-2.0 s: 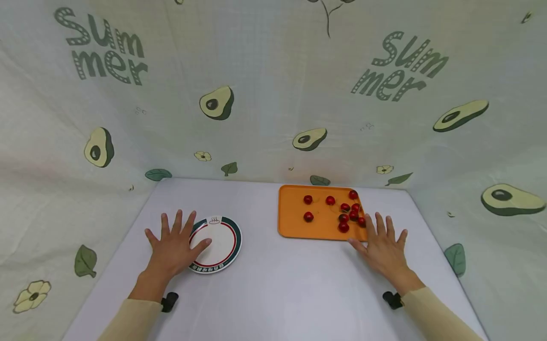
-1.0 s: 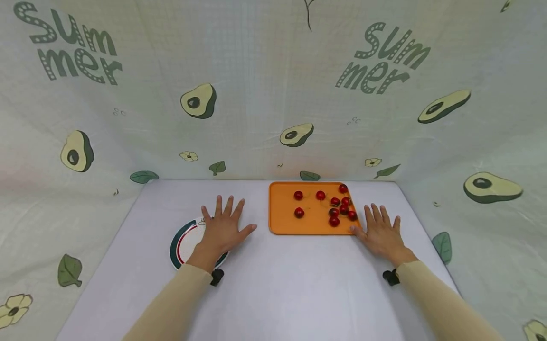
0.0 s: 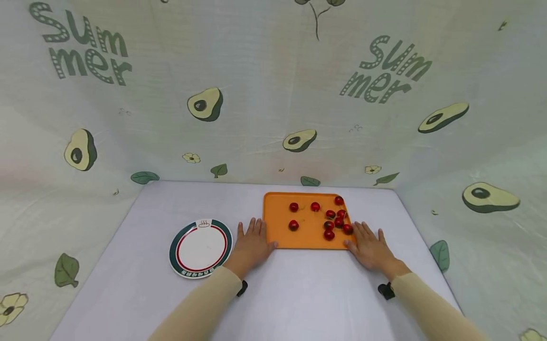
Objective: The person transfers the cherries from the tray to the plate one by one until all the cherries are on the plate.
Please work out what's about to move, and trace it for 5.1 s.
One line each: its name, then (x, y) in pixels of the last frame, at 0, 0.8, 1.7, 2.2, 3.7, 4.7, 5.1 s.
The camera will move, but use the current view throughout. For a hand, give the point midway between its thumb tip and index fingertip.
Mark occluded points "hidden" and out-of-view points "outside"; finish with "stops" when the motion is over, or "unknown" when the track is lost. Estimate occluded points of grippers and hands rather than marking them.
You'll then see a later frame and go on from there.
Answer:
orange tray: (308, 221) (301, 241) stops
red cherry: (293, 225) (284, 246) stops
red cherry: (293, 207) (285, 224) stops
red cherry: (329, 235) (323, 257) stops
red cherry with dark patch: (328, 225) (323, 247) stops
red cherry: (338, 201) (334, 217) stops
left hand: (271, 236) (260, 259) (253, 258) (183, 243) stops

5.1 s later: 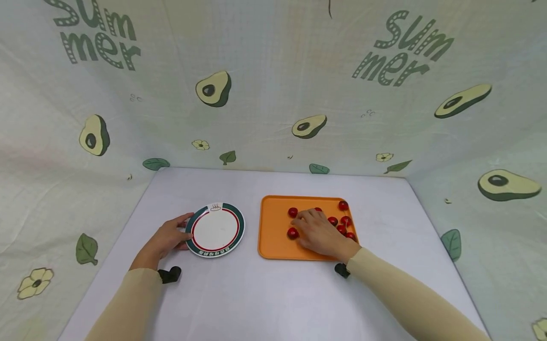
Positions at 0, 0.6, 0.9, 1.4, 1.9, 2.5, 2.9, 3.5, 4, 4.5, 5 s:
red cherry: (292, 233) (292, 233) (292, 231) (259, 218) (230, 218) (223, 219) stops
right hand: (295, 235) (295, 236) (295, 234) (262, 220) (232, 219) (226, 220) (223, 221) (271, 210) (297, 213) stops

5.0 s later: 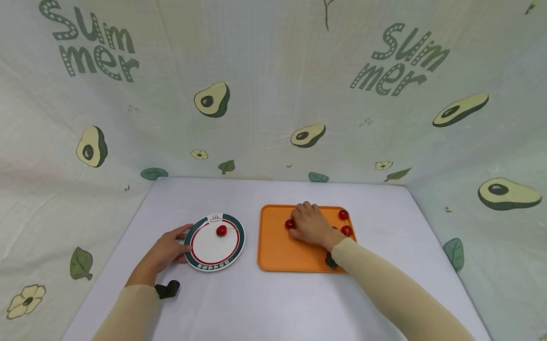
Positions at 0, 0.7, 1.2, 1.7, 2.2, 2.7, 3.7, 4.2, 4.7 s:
red cherry: (290, 224) (272, 221) (234, 232) (225, 239) stops
right hand: (294, 226) (275, 224) (238, 235) (228, 240) (227, 241) (226, 241) (290, 217) (328, 217) (340, 240)

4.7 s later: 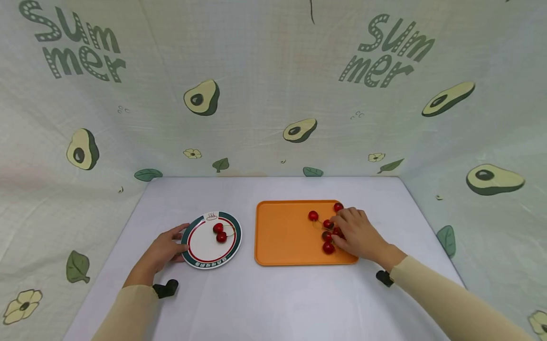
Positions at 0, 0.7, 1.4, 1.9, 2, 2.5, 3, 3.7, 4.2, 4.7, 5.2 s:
red cherry: (328, 248) (328, 247) (323, 238) (323, 238) (323, 238) (323, 237) (324, 234) (315, 223) (279, 218) (246, 215) (227, 218)
right hand: (335, 232) (332, 251) (326, 242) (327, 241) (327, 241) (327, 241) (330, 238) (320, 226) (282, 219) (249, 218) (229, 220)

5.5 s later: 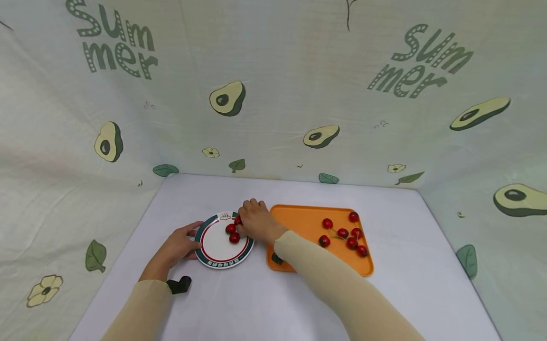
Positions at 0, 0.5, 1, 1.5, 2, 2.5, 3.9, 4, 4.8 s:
red cherry with dark patch: (324, 241) (324, 241) (324, 241) (324, 241) (324, 241) (324, 241) (304, 230) (298, 228) (245, 235)
right hand: (241, 224) (237, 224) (255, 218) (308, 218) (341, 230) (330, 239) (307, 233) (300, 232) (247, 236)

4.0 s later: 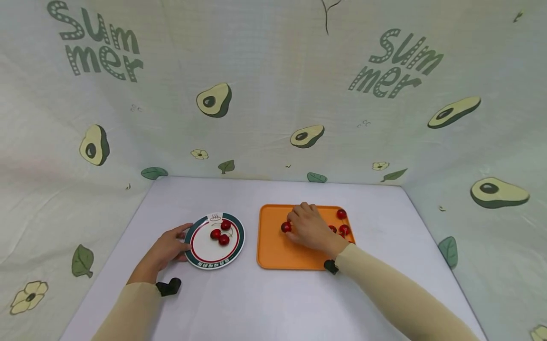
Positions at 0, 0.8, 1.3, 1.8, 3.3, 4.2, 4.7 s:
red cherry with dark patch: (286, 226) (235, 235) stops
red cherry: (341, 214) (341, 214) (341, 214) (341, 214) (341, 214) (339, 212) (326, 216)
right hand: (289, 230) (237, 236) (231, 237) (252, 228) (349, 215) (344, 215) (338, 216)

